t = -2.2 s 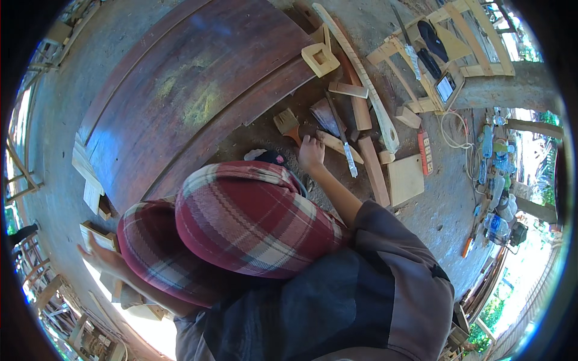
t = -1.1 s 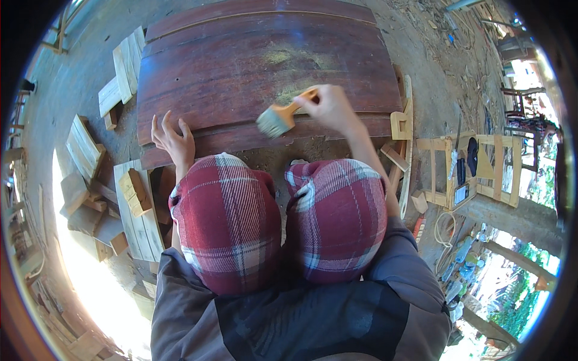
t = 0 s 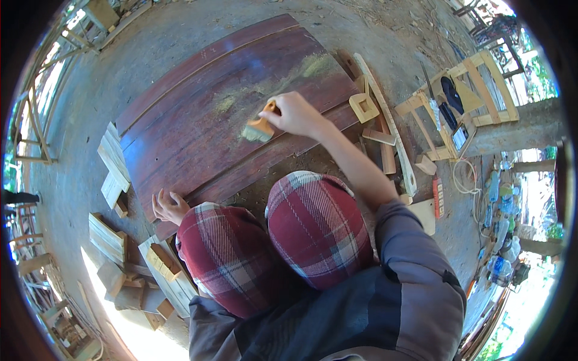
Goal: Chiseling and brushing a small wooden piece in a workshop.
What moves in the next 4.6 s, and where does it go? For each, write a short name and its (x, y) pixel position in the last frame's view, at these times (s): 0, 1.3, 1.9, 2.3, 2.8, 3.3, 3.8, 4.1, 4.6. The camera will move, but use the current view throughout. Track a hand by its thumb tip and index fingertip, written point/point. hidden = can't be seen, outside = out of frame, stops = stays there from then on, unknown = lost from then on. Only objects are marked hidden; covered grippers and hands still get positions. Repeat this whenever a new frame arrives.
orange-handled paintbrush: (262, 125) (306, 63) (345, 69) (327, 82) (296, 67) (283, 47) (283, 45) (276, 65) (265, 102)
left hand: (171, 194)/(162, 191) (168, 194)/(162, 191) (171, 193)/(165, 189) (172, 194)/(166, 190) (174, 193)/(166, 189) (174, 194)/(166, 190) (172, 195)/(166, 190) (194, 177)/(179, 170) (263, 95)/(260, 103)
right hand: (263, 116)/(270, 113) (321, 47)/(324, 52) (357, 54)/(361, 61) (311, 95)/(318, 94) (292, 68)/(301, 74) (276, 46)/(284, 53) (275, 45)/(285, 51) (228, 94)/(239, 97) (274, 82)/(285, 90)

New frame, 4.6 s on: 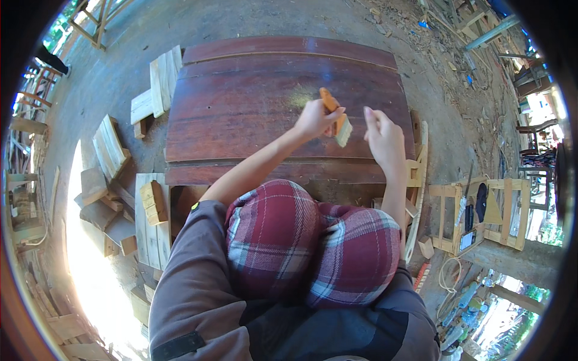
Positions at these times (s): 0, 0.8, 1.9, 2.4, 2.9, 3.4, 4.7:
orange-handled paintbrush: (337, 119) (278, 128) (230, 102) (148, 109) (317, 103) (252, 66) (300, 77)
left hand: (343, 114)/(334, 118) (279, 117)/(269, 121) (224, 97)/(221, 102) (151, 99)/(151, 108) (317, 97)/(312, 99) (259, 63)/(253, 66) (303, 69)/(295, 71)
right hand: (366, 112)/(367, 123) (399, 167)/(393, 173) (386, 165)/(383, 172) (386, 169)/(384, 174) (357, 167)/(358, 169) (357, 162)/(361, 169) (356, 168)/(360, 171)

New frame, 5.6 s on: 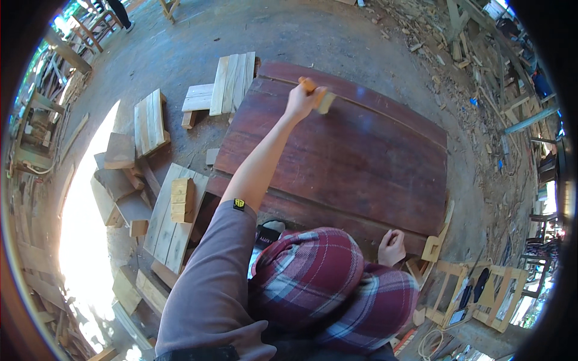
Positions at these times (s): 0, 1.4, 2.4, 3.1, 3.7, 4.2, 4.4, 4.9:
orange-handled paintbrush: (319, 96) (373, 151) (421, 117) (428, 121) (432, 123) (414, 126) (452, 165) (379, 175)
left hand: (316, 87)/(312, 88) (360, 160)/(361, 144) (313, 151)/(308, 133) (315, 152)/(314, 138) (308, 151)/(308, 140) (307, 151)/(310, 144) (311, 151)/(314, 143) (314, 148)/(316, 139)
right hand: (392, 231)/(393, 235) (371, 143)/(373, 143) (425, 109)/(422, 112) (463, 135)/(462, 137) (444, 120)/(440, 121) (438, 130)/(434, 135) (467, 169)/(464, 175) (387, 159)/(390, 165)

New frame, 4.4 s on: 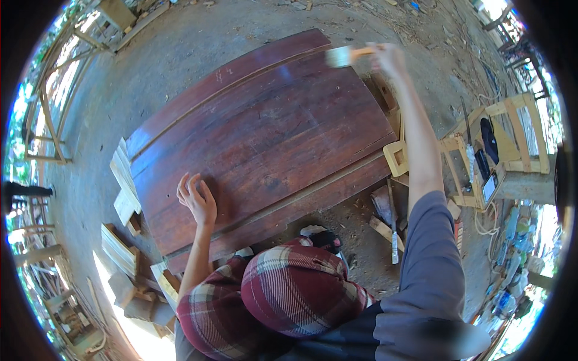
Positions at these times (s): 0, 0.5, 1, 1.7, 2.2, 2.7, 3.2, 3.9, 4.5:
orange-handled paintbrush: (348, 56) (257, 156) (253, 138) (230, 132) (305, 117) (387, 110) (403, 222) hidden hidden
small wooden block with square recess: (396, 158) (396, 158) (396, 158) (396, 158) (396, 158) (396, 158) (396, 158) (398, 155) (250, 166)
left hand: (202, 183)/(198, 176) (202, 178)/(196, 171) (203, 182)/(201, 177) (201, 182)/(201, 178) (196, 184)/(196, 180) (190, 182)/(183, 174) (195, 180)/(189, 172) (197, 208)/(187, 203) (199, 206)/(189, 201)
right hand: (366, 45)/(370, 52) (245, 140)/(258, 138) (257, 110)/(269, 116) (233, 107)/(242, 116) (332, 48)/(332, 57) (390, 102)/(387, 108) (421, 193)/(419, 203) (386, 163)/(413, 152) (261, 178)/(262, 145)

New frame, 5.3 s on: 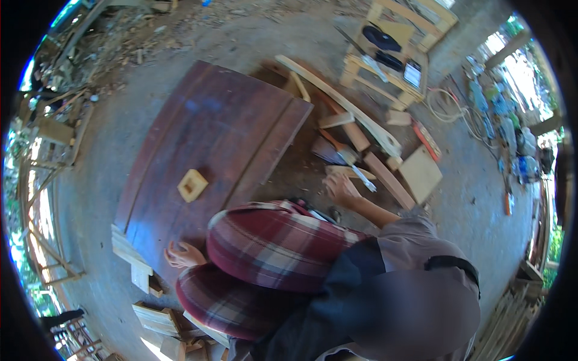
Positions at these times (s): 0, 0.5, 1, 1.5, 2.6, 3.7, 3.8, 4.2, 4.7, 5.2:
long chisel with worn wooden handle: hidden hidden hidden hidden (286, 82) (240, 132) (240, 131) (240, 127) (238, 125) (235, 132)
dark-bladed chisel with brown handle: hidden hidden hidden hidden hidden hidden hidden hidden (213, 286) (218, 300)
left hand: (179, 243)/(172, 242) (186, 239)/(180, 238) (183, 241)/(178, 240) (187, 238)/(182, 236) (217, 270)/(209, 267) (230, 307)/(222, 303) (228, 310)/(220, 306) (222, 299)/(218, 297) (217, 294)/(215, 294) (223, 305)/(228, 302)
right hand: (327, 192)/(325, 185) (351, 157)/(356, 153) (364, 148)/(370, 141) (251, 171)/(260, 163) (287, 116)/(290, 107) (277, 140)/(274, 123) unknown

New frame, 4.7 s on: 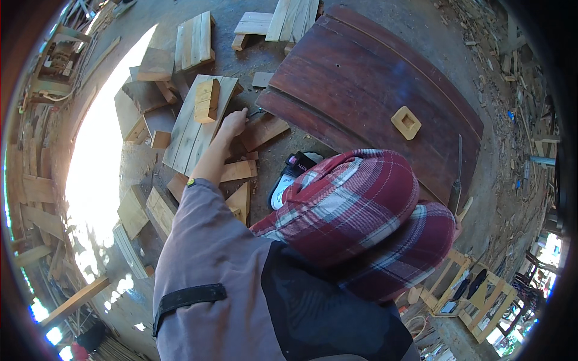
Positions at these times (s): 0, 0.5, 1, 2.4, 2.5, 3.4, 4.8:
long chisel with worn wooden handle: (458, 181) (451, 176) (450, 175) (429, 184) (433, 181) (444, 133) (443, 129)
dark-bladed chisel with brown handle: (254, 115) (247, 127) (245, 130) hidden hidden hidden hidden
left hand: (244, 119)/(242, 116) (240, 134)/(245, 140) (240, 137)/(246, 142) (245, 129)/(246, 120) (268, 117)/(269, 106) (382, 134)/(381, 104) (382, 132)/(381, 109)
right hand: (445, 195)/(453, 190) (429, 202)/(436, 197) (425, 202)/(433, 197) (434, 211)/(443, 208) (436, 207)/(446, 207) (458, 146)/(469, 131) (479, 118)/(472, 123)

